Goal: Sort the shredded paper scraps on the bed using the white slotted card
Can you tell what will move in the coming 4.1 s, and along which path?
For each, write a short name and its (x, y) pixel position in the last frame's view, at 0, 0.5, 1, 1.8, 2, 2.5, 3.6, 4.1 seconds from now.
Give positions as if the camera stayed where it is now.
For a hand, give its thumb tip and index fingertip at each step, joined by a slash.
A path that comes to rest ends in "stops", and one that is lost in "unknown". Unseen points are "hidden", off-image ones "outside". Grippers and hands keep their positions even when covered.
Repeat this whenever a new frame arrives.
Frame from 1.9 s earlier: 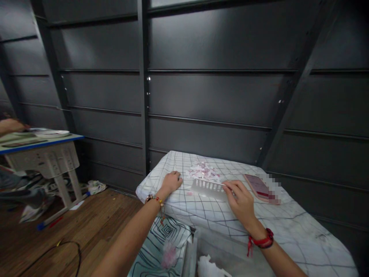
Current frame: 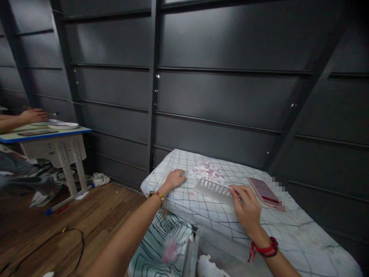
white slotted card: (214, 191) (209, 192) (201, 200) (211, 181) (225, 179) (211, 183) (230, 179) (237, 175)
left hand: (184, 177)/(184, 174) (180, 184)/(182, 180) (176, 186)/(178, 181) (174, 185)/(178, 179) (174, 185)/(177, 179) (180, 177)/(180, 173) (191, 178)/(188, 172) (190, 178)/(189, 174)
right hand: (232, 192)/(228, 188) (226, 192)/(222, 189) (222, 199)/(216, 196) (225, 177)/(222, 175) (237, 175)/(234, 174) (222, 174)/(218, 174) (244, 175)/(244, 171) (252, 177)/(248, 174)

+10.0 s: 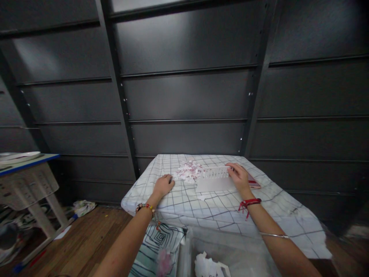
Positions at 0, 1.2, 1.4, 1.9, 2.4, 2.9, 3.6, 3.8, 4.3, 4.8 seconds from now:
white slotted card: (214, 180) (229, 191) (231, 198) (225, 192) (224, 180) (206, 170) (215, 171) (214, 172) stops
small white paper scrap: (202, 197) (208, 211) (213, 223) (211, 213) hidden hidden hidden hidden hidden hidden
left hand: (172, 181)/(173, 179) (176, 191)/(175, 184) (176, 191)/(175, 184) (176, 191)/(175, 184) (176, 191)/(176, 184) (176, 193)/(175, 185) (176, 181)/(173, 176) (175, 181)/(172, 176) stops
right hand: (228, 169)/(225, 167) (243, 178)/(240, 176) (244, 181)/(240, 180) (239, 179)/(235, 177) (240, 169)/(237, 167) (220, 163)/(216, 162) (230, 165)/(226, 162) stops

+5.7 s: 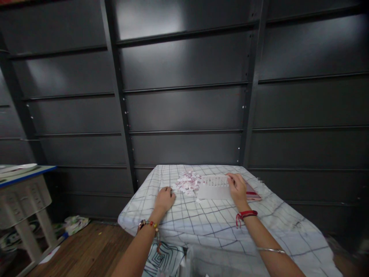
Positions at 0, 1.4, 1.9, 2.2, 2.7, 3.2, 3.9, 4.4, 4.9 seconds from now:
right hand: (229, 178)/(226, 176) (232, 177)/(228, 175) (229, 177)/(226, 175) (229, 178)/(225, 175) (230, 178)/(227, 175) (233, 177)/(230, 174) (237, 177)/(234, 175) (229, 178)/(226, 176) (230, 178)/(226, 177)

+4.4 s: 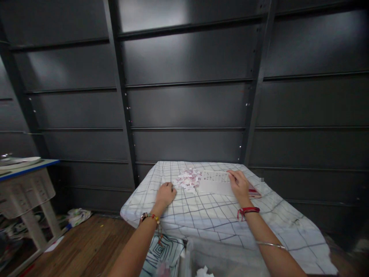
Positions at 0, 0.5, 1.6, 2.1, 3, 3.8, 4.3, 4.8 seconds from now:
white slotted card: (216, 182) (217, 185) (223, 183) (224, 183) (220, 186) (212, 196) (211, 204) (195, 212)
left hand: (173, 189)/(173, 187) (173, 189)/(173, 187) (174, 189)/(173, 187) (175, 189)/(174, 187) (175, 189)/(174, 187) (167, 192)/(168, 190) (151, 205)/(154, 198) (151, 206)/(155, 198)
right hand: (230, 175)/(226, 173) (230, 175)/(227, 174) (237, 175)/(234, 173) (239, 175)/(236, 173) (234, 175)/(231, 174) (226, 185)/(223, 183) (226, 197)/(221, 193) (212, 205)/(206, 202)

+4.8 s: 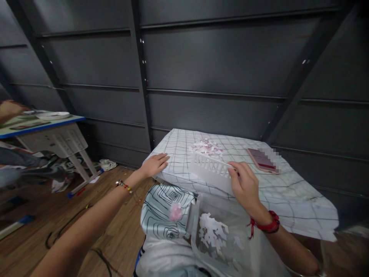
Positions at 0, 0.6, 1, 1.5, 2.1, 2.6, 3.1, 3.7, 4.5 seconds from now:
white slotted card: (212, 172) (207, 168) (217, 148) (229, 147) (226, 152) (224, 153) (222, 157) (223, 158) (225, 162)
left hand: (167, 164)/(169, 158) (166, 164)/(169, 158) (167, 163)/(170, 158) (166, 164)/(169, 158) (181, 152)/(181, 149) (185, 157)/(185, 154) stops
right hand: (231, 169)/(224, 165) (225, 161)/(222, 159) (235, 143)/(233, 142) (246, 141)/(244, 138) (241, 145)/(238, 144) (240, 146)/(237, 145) (238, 149)/(234, 149) (241, 150)/(237, 150) (242, 152)/(239, 152)

